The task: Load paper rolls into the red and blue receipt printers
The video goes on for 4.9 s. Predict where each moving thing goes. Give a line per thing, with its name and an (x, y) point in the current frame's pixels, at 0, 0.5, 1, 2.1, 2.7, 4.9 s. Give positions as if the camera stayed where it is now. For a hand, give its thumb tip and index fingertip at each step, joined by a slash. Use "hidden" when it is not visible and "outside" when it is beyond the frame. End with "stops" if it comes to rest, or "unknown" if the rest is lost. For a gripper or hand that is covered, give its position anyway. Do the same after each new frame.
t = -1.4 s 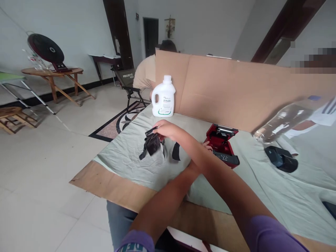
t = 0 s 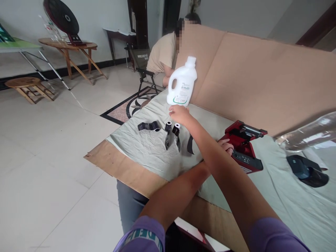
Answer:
red receipt printer with black lid: (244, 150) (244, 150) (245, 157) (250, 157) (246, 157) (234, 118)
paper roll with black strip: (150, 127) (151, 122) (257, 143) (242, 150) (250, 158) hidden
left hand: (230, 149)/(235, 151) (230, 150)/(235, 150) (229, 150)/(233, 149) (240, 163)/(245, 158) (241, 165)/(248, 158) unknown
right hand: (169, 115)/(167, 113) (156, 128)/(151, 120) (261, 152)/(252, 137) (240, 148)/(231, 140) (276, 136)/(267, 138) (234, 133)/(246, 116)

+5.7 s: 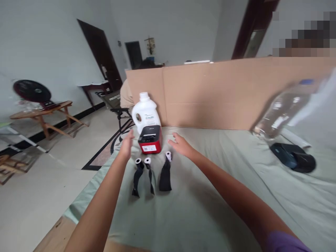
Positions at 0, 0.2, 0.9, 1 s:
dark blue receipt printer: (293, 157) (293, 157) (273, 161) (244, 164)
left hand: (135, 137)/(136, 131) (177, 162)/(179, 147) (241, 229)/(243, 205) (246, 239)/(248, 213)
right hand: (168, 141)/(171, 135) (240, 147)/(244, 140) (260, 156)/(269, 148) (233, 162)/(241, 152)

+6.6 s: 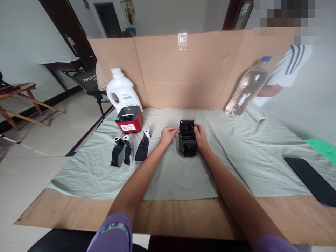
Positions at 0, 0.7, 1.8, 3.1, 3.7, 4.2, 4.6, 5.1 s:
paper roll with black strip: (128, 150) (128, 150) hidden (133, 145) (186, 142) (172, 150) (157, 151) (187, 139)
paper roll with black strip: hidden (189, 138) (104, 154) (104, 170) stops
left hand: (179, 128)/(179, 131) (179, 132)/(181, 134) (182, 156)/(185, 155) (181, 156)/(183, 157) (177, 147)/(171, 130) (177, 146)/(168, 134) (171, 144)/(161, 135) (186, 156)/(184, 140)

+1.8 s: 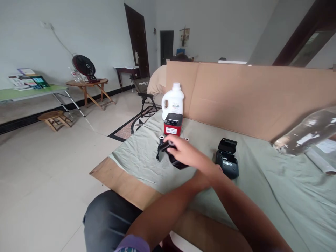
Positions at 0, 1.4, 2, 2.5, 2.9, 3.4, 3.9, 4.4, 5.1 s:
paper roll with black strip: hidden (185, 149) (236, 163) (220, 166) (205, 162) (228, 161) (226, 160) (231, 164) hidden
paper roll with black strip: (164, 148) (151, 160) stops
left hand: (220, 176)/(222, 176) (219, 175)/(220, 177) (219, 165)/(218, 147) (220, 164)/(214, 149) (214, 160)/(206, 148) (226, 178)/(227, 161) (224, 179)/(231, 170) (226, 172)/(233, 169) (224, 174)/(233, 172)
right hand: (169, 149)/(163, 144) (188, 141)/(189, 138) (239, 155)/(241, 154) (225, 158)/(224, 156) (214, 159)/(212, 159) (233, 156)/(228, 153) (228, 156)/(224, 152) (233, 147)/(235, 142) (232, 158)/(228, 153)

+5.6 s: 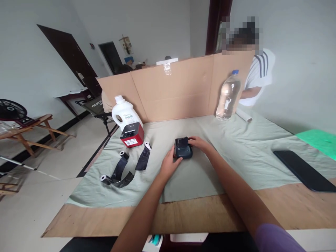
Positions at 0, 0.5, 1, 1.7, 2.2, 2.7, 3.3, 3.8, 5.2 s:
red receipt printer with black lid: (132, 135) (132, 135) (132, 135) (132, 135) (131, 134) (132, 125) (185, 144) (185, 147) (185, 148)
dark blue receipt printer: (183, 148) (200, 130) (239, 125) stops
left hand: (181, 158)/(174, 144) (203, 141)/(193, 127) (242, 135)/(229, 121) (147, 139)/(144, 134) (126, 133)/(128, 132) (124, 124)/(126, 119) (179, 150)/(172, 138) (178, 151)/(173, 139) (184, 157)/(186, 151)
right hand: (185, 140)/(185, 140) (209, 124)/(200, 128) (253, 118)/(242, 121) (191, 126)/(192, 119) unknown

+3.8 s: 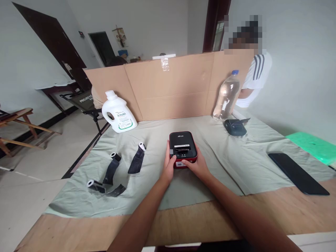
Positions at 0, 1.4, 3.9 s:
paper roll with black strip: (101, 188) (101, 188) (114, 166)
left hand: (175, 154)/(170, 141) (181, 160)/(183, 154) (181, 159)/(180, 152)
right hand: (182, 160)/(191, 141) (196, 144)/(192, 133) (117, 160)/(122, 153)

